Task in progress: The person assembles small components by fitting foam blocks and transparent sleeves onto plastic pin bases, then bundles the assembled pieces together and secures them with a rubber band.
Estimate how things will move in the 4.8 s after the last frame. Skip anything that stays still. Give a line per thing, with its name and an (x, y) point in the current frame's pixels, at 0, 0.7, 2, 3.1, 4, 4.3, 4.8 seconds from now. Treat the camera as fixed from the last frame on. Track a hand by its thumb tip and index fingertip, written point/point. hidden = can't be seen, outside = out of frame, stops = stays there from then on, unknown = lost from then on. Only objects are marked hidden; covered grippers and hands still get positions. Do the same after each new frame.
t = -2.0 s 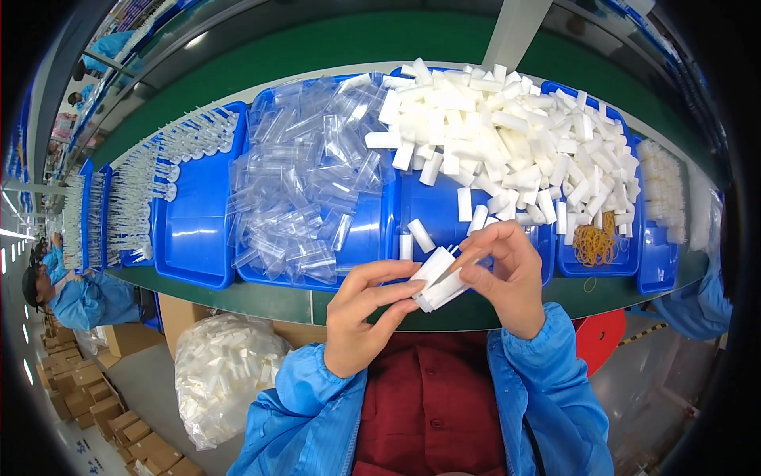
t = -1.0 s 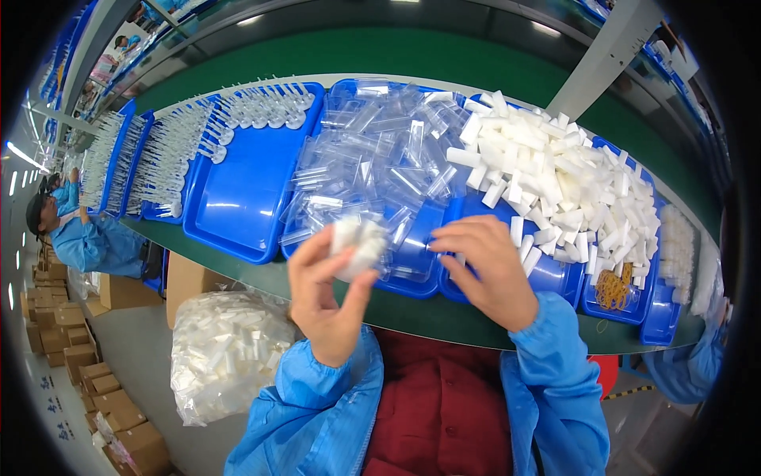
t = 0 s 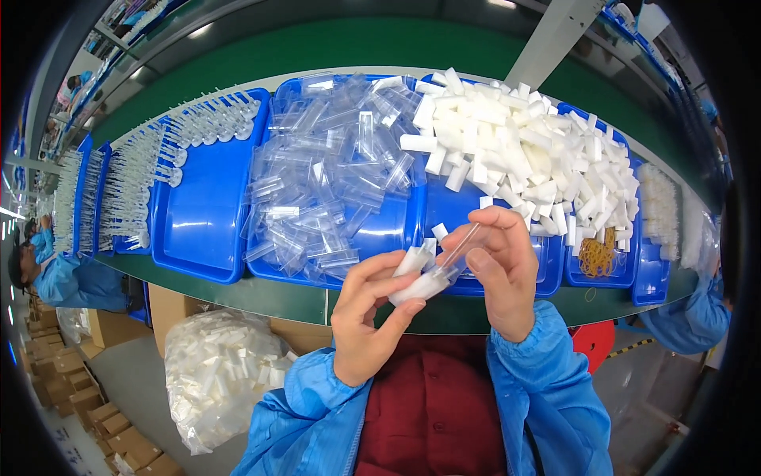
pin base assembly with foam blocks and sleeves: (419, 276) (423, 279) (433, 277) (434, 290) (365, 263) (423, 267) (475, 273)
clear plastic sleeve: (458, 249) (457, 259) (464, 268) (440, 297) hidden hidden hidden
clear plastic sleeve: hidden hidden hidden hidden hidden (497, 210) (524, 255)
left hand: (422, 303)/(416, 278) (418, 295)/(414, 272) (430, 294)/(431, 277) (431, 313)/(430, 281) (370, 285)/(355, 261) (430, 290)/(426, 265) (475, 296)/(475, 271)
right hand: (470, 252)/(472, 214) (458, 276)/(472, 239) (465, 279)/(477, 247) (453, 313)/(460, 294) (414, 243)/(395, 224) (498, 206)/(504, 172) (528, 248)/(534, 215)

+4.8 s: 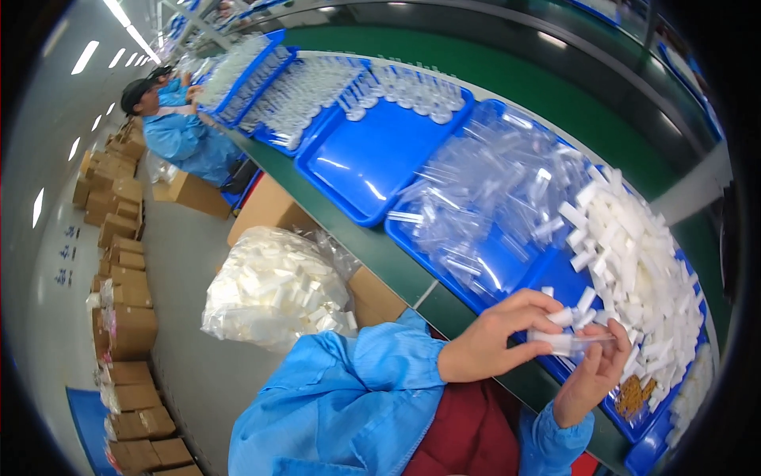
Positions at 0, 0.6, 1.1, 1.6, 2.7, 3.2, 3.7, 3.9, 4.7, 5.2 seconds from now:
pin base assembly with foam blocks and sleeves: (554, 334) (536, 324) (530, 326) (526, 323) (543, 315) (544, 322) (543, 319) (547, 324) (417, 239) (492, 299)
clear plastic sleeve: (591, 345) (563, 338) (557, 344) (554, 341) (555, 322) (554, 332) (544, 337) hidden hidden hidden
left hand: (543, 352)/(555, 333) (524, 337)/(533, 320) (527, 339)/(534, 326) (520, 337)/(534, 323) (526, 330)/(544, 308) (512, 329)/(532, 318) (514, 339)/(535, 317) (522, 331)/(541, 300) (418, 263)/(405, 235) (480, 321)/(488, 295)
right hand: (598, 341)/(615, 318) (561, 336)/(579, 321) (545, 344)/(563, 333) (545, 341)/(561, 329) (548, 328)/(559, 317) (562, 332)/(570, 312) (539, 347)/(555, 332) (539, 352)/(563, 331) (511, 266)/(510, 243) (554, 285)/(563, 249)

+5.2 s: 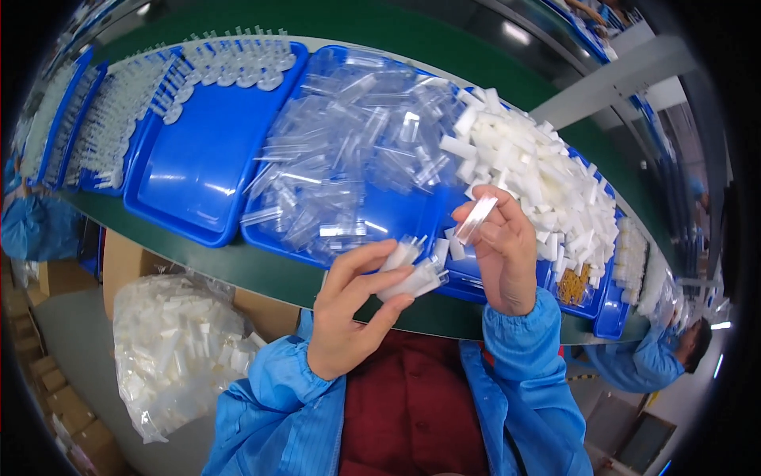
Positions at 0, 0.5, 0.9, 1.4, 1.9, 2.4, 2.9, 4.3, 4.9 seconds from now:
pin base assembly with foam blocks and sleeves: (410, 271) (450, 280) (458, 279) (454, 280) (451, 279) (448, 273) (451, 276) (461, 285) (463, 276)
clear plastic sleeve: (476, 219) (512, 249) (510, 264) (497, 273) (485, 282) (478, 280) (473, 278) (474, 291) hidden
left hand: (405, 298)/(405, 270) (441, 304)/(448, 277) (449, 300)/(454, 277) (447, 298)/(452, 277) (451, 296)/(455, 283) (446, 296)/(454, 276) (450, 293)/(456, 269) (434, 308)/(438, 255) (486, 296)/(471, 272)
right hand: (473, 232)/(468, 189) (503, 253)/(519, 218) (494, 255)/(509, 248) (474, 271)/(499, 252) (464, 281)/(494, 263) (461, 280)/(487, 263) (471, 276)/(486, 255) (478, 284)/(486, 262) (558, 289)/(575, 278)

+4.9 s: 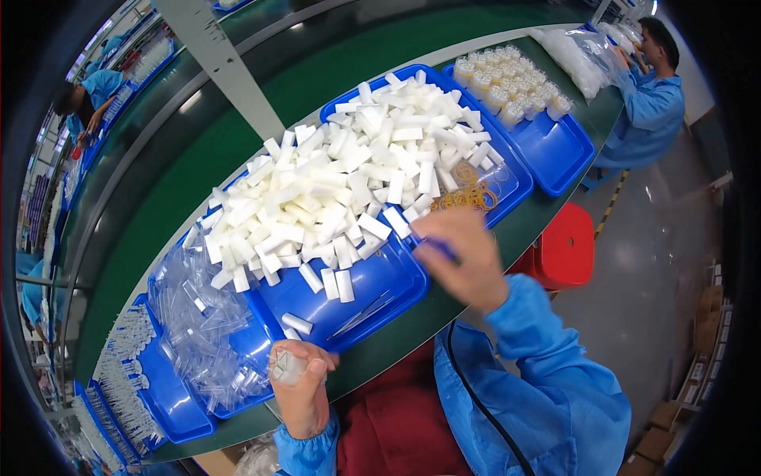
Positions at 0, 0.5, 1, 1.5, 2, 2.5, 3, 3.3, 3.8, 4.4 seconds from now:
pin base assembly with foam blocks and sleeves: (288, 367) (307, 356) (303, 361) (317, 349) (282, 360) (332, 366) (328, 346) (326, 350) (330, 355) (334, 351)
yellow rubber band: hidden hidden (469, 175) (341, 337) (324, 345) (325, 347) (326, 350) (323, 350) (328, 353) (336, 351)
left hand: (324, 358)/(304, 348) (341, 350)/(319, 340) (349, 346)/(321, 341) (351, 341)/(333, 341) (317, 358)/(300, 355) (362, 352)/(305, 330) (354, 357)/(275, 315) (347, 377)/(294, 328) (350, 379)/(283, 331) (355, 377)/(291, 328)
right hand: (423, 250)/(421, 227) (477, 178)/(481, 171) (474, 171)/(474, 171) (351, 340)/(335, 317) (356, 339)/(355, 321) (331, 340)/(310, 246) (346, 364)/(311, 343) (358, 378)/(319, 337) (359, 374)/(322, 326) (357, 362)/(318, 318)

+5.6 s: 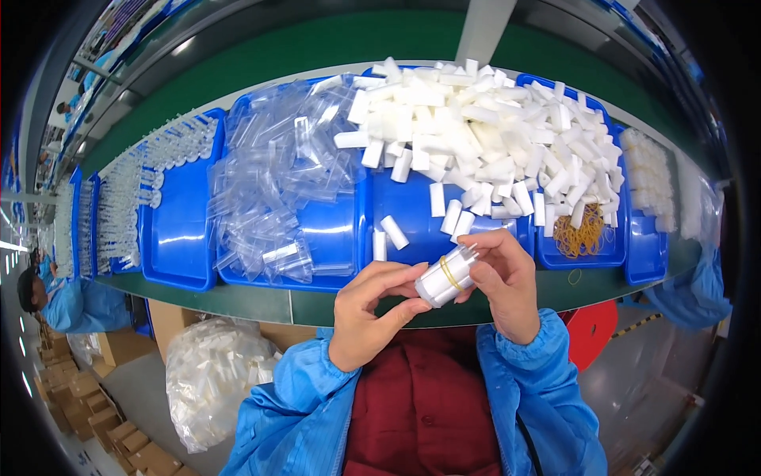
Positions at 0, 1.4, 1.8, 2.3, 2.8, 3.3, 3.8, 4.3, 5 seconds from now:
white plastic pin base: hidden hidden hidden (160, 178) (167, 200) (388, 276) (407, 287) (382, 288) (374, 283)
white foam block: (395, 232) (395, 232) (405, 225) (429, 209) (430, 220) (432, 204) (443, 241) (395, 278) (389, 265)
white foam block: (379, 245) (379, 245) (379, 245) (379, 245) (379, 245) (379, 245) (379, 245) (379, 245) (421, 209)
left hand: (425, 306)/(422, 267) (317, 264)/(318, 250) (203, 257)/(195, 247) (170, 190)/(163, 185) (175, 210)/(168, 203) (387, 299)/(375, 282) (406, 309)/(390, 289) (374, 300)/(364, 290) (378, 299)/(380, 284)
right hand: (468, 265)/(464, 237) (656, 232)/(666, 217) (415, 245)/(407, 217) (438, 220)/(437, 211) (442, 225)/(422, 207) (446, 192)/(435, 173) (458, 225)/(444, 212) (414, 265)/(406, 252) (418, 218)/(415, 196)

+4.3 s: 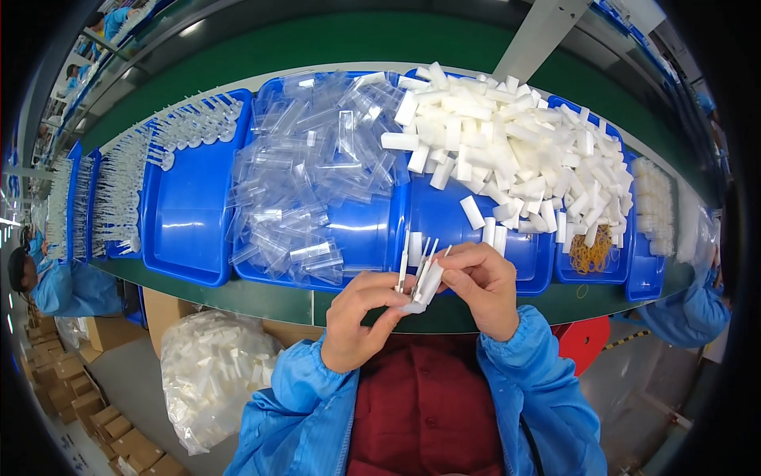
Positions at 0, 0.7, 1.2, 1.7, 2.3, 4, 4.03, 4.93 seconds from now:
white plastic pin base: (415, 293) (408, 287) (424, 285) (407, 277) (427, 275) (421, 278) (422, 279) (435, 292)
white foam block: (429, 283) (422, 271) (447, 277) (425, 266) hidden hidden hidden hidden
white foam block: (415, 248) (457, 217) (440, 270) (417, 263) hidden hidden hidden hidden
white foam block: (472, 212) (472, 212) (472, 212) (465, 208) (472, 216) (428, 271) (429, 271) hidden
white foam block: (489, 231) (489, 231) (489, 231) (489, 231) (489, 231) (489, 231) (489, 231) (469, 234)
left hand: (404, 304)/(400, 294) (409, 303)/(416, 289) (421, 300)/(420, 278) (407, 297)/(402, 274) (420, 300)/(427, 275) (418, 299)/(429, 284) (419, 298)/(430, 284) (426, 328)/(451, 306)
right hand: (450, 272)/(443, 259) (452, 225)/(449, 203) (454, 253)/(446, 245) (466, 231)/(469, 206) (465, 231)/(462, 202) (510, 240)/(514, 224) (503, 240)/(507, 224) (470, 223)/(466, 214)

